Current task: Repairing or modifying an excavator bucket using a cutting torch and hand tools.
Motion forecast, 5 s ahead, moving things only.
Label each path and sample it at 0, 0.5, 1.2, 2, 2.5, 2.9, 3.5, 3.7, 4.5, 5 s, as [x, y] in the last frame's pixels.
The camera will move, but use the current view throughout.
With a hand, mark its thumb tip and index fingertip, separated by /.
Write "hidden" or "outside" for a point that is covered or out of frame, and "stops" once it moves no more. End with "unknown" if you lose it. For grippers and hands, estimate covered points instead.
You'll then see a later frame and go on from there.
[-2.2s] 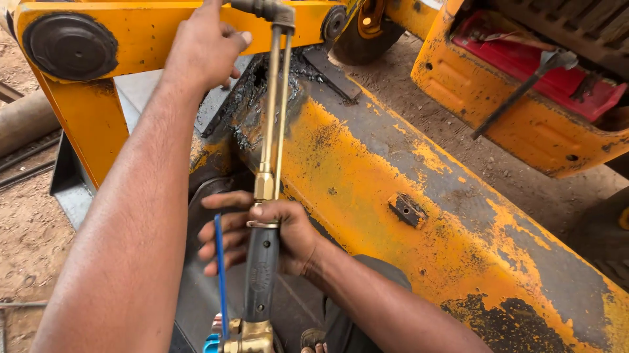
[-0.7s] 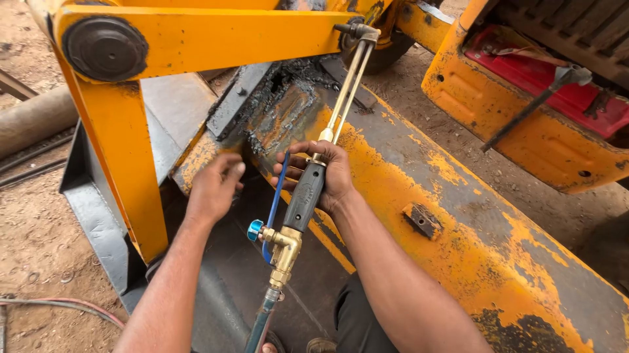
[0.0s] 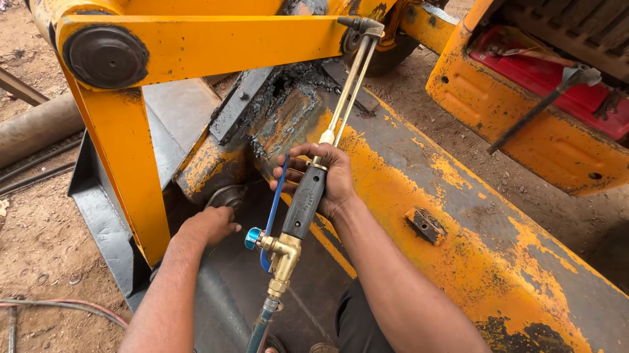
brass cutting torch with black grip and blue lever: [316, 174] [313, 172] [315, 168] [264, 174] [172, 278] [253, 339] [259, 296] [237, 314] [228, 306] [244, 273]
left hand: [238, 228]/[231, 220] [240, 225]/[232, 215] [247, 217]/[242, 209] [163, 306]/[183, 294] outside [154, 276]/[180, 262] [305, 57]/[304, 59] [290, 60]/[294, 77] [141, 60]/outside [144, 50]/outside
right hand: [315, 144]/[295, 151] [312, 143]/[291, 150] [316, 139]/[293, 144] [271, 144]/[258, 145] [167, 257]/[201, 208] [225, 333]/[234, 283] [233, 292]/[227, 259] [203, 327]/[204, 286] [197, 297]/[193, 259] [218, 255]/[218, 234]

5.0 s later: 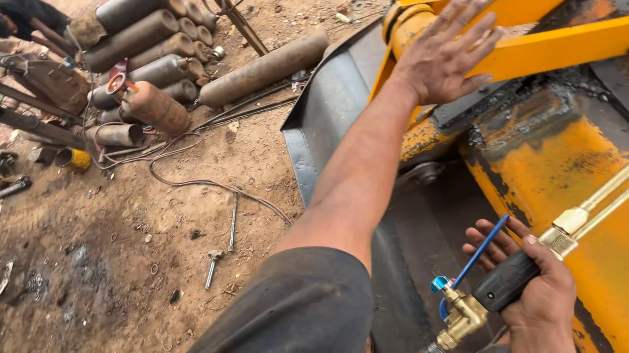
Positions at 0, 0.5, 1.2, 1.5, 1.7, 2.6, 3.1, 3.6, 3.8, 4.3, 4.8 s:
brass cutting torch with black grip and blue lever: [541, 255] [536, 251] [547, 239] [546, 241] stops
left hand: [488, 77]/[495, 28] [473, 81]/[476, 43] [457, 76]/[465, 40] [462, 71]/[473, 34] [451, 70]/[461, 37] [472, 73]/[474, 32] stops
right hand: [531, 238]/[508, 219] [533, 231]/[514, 214] [548, 222]/[522, 209] [546, 224]/[523, 212] [543, 228]/[521, 215] [542, 231]/[520, 218] [546, 224]/[522, 212] [545, 228]/[524, 216] [543, 229]/[523, 216] stops

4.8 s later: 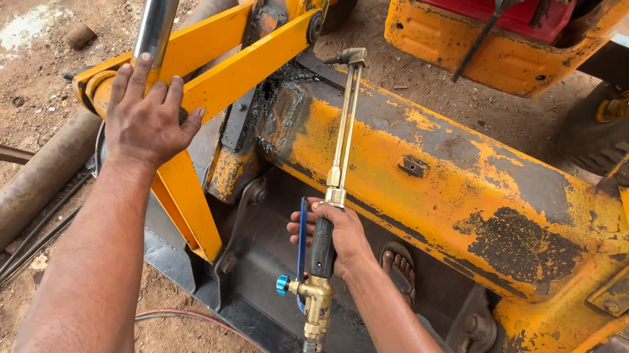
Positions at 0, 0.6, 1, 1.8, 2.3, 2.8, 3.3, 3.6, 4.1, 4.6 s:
brass cutting torch with black grip and blue lever: [330, 212] [332, 212] [330, 210] [314, 245] [295, 265] [308, 207] outside outside outside outside
left hand: [200, 111]/[172, 83] [201, 110]/[173, 82] [198, 109]/[171, 83] [211, 97]/[182, 59] [219, 88]/[207, 50] unknown
right hand: [319, 206]/[310, 200] [320, 209]/[311, 201] [317, 207]/[308, 201] [297, 251]/[283, 232] [277, 276]/[267, 250] [293, 214]/[287, 195] outside outside outside outside

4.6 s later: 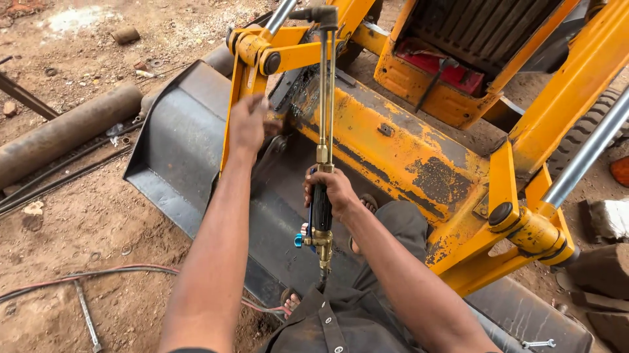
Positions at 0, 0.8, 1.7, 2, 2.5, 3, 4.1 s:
brass cutting torch with black grip and blue lever: [323, 176] [301, 216] [315, 217] [318, 216] [323, 215] [326, 215] [335, 184]
left hand: [263, 102]/[265, 95] [251, 95]/[252, 86] [254, 89]/[260, 85] [257, 88]/[262, 82] [266, 89]/[269, 76] [286, 97]/[280, 80] [308, 105]/[306, 100]
right hand: [309, 180]/[310, 177] [289, 223]/[289, 222] [303, 223]/[303, 222] [307, 223]/[305, 222] [311, 222]/[308, 217] [313, 220]/[305, 210] [323, 186]/[316, 176]

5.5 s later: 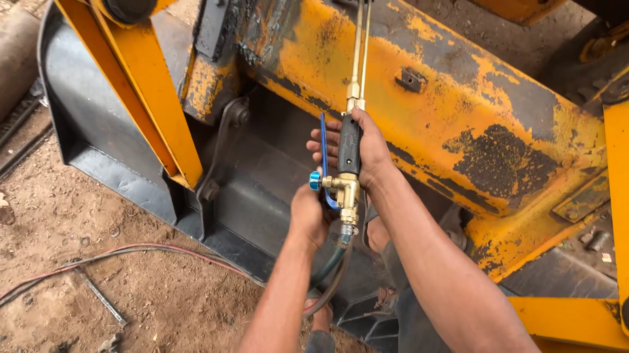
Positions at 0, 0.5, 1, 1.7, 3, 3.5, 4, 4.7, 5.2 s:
brass cutting torch with black grip and blue lever: [352, 123] [351, 131] [351, 130] [351, 129] [316, 81] [314, 86] [308, 86] [306, 75] [304, 76]
left hand: [318, 176]/[337, 179] [323, 190]/[343, 189] [324, 188]/[341, 191] [324, 192]/[341, 191] [302, 145]/[320, 146] [297, 150]/[317, 149] [290, 144]/[309, 147] [286, 136]/[304, 141] [284, 134]/[304, 140]
right hand: [359, 108]/[328, 124] [357, 113]/[328, 128] [357, 113]/[329, 128] [356, 114]/[329, 128] [316, 63]/[301, 80] [314, 71]/[301, 86] [310, 69]/[295, 84] [307, 62]/[284, 76] [305, 63]/[286, 78]

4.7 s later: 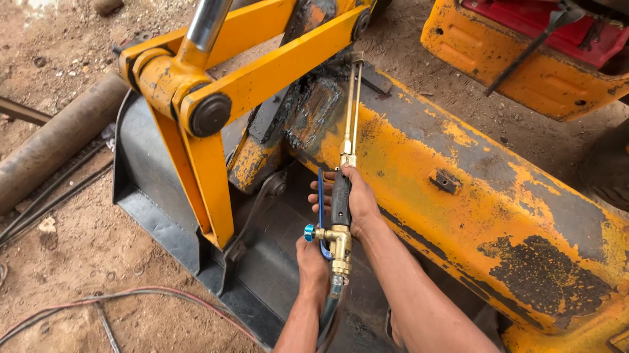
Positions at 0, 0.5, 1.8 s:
brass cutting torch with black grip and blue lever: [345, 176] [343, 177] [327, 217]
left hand: [320, 230]/[338, 237] [319, 229]/[337, 237] [325, 275]/[341, 276]
right hand: [347, 167]/[325, 174] [346, 167]/[326, 176] [320, 211]/[317, 222]

